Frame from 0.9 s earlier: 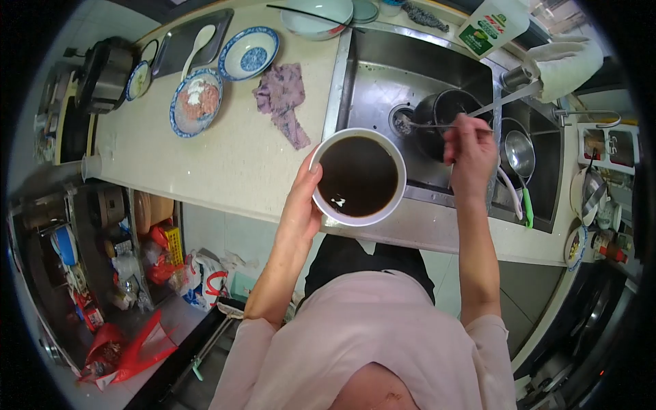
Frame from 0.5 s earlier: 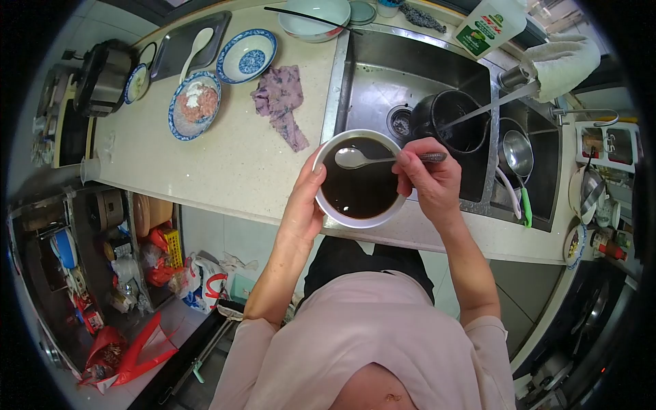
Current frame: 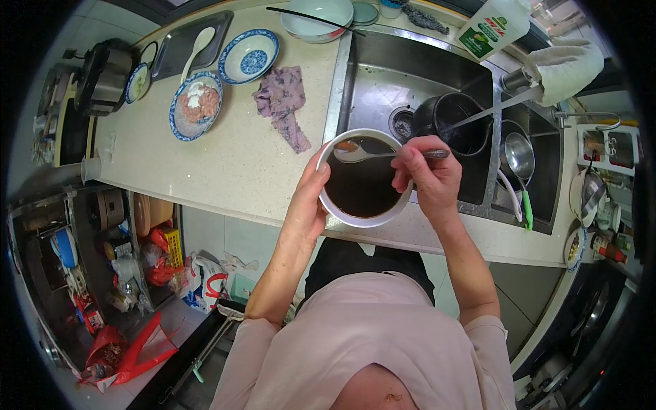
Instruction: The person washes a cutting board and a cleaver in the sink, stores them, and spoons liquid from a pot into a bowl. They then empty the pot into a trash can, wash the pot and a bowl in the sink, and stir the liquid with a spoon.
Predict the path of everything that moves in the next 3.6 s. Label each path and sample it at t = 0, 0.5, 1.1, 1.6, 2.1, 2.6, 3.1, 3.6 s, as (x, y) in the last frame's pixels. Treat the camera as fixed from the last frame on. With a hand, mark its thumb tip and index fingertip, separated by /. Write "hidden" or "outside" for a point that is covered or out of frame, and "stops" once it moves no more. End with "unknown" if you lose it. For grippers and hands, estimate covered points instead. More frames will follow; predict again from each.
white bowl of dark liquid: (364, 177) (368, 175) (373, 171) (370, 173) (355, 173) (310, 180) (273, 199) (265, 203)
metal spoon: (383, 155) (434, 130) (388, 197) (394, 197) (424, 133) (372, 159) (293, 224) (281, 222)
right hand: (408, 152)/(404, 151) (466, 127)/(462, 129) (409, 212)/(403, 207) (424, 190)/(415, 192) (435, 130)/(436, 129) (410, 164)/(404, 159) (300, 227)/(300, 224) (299, 213)/(296, 212)

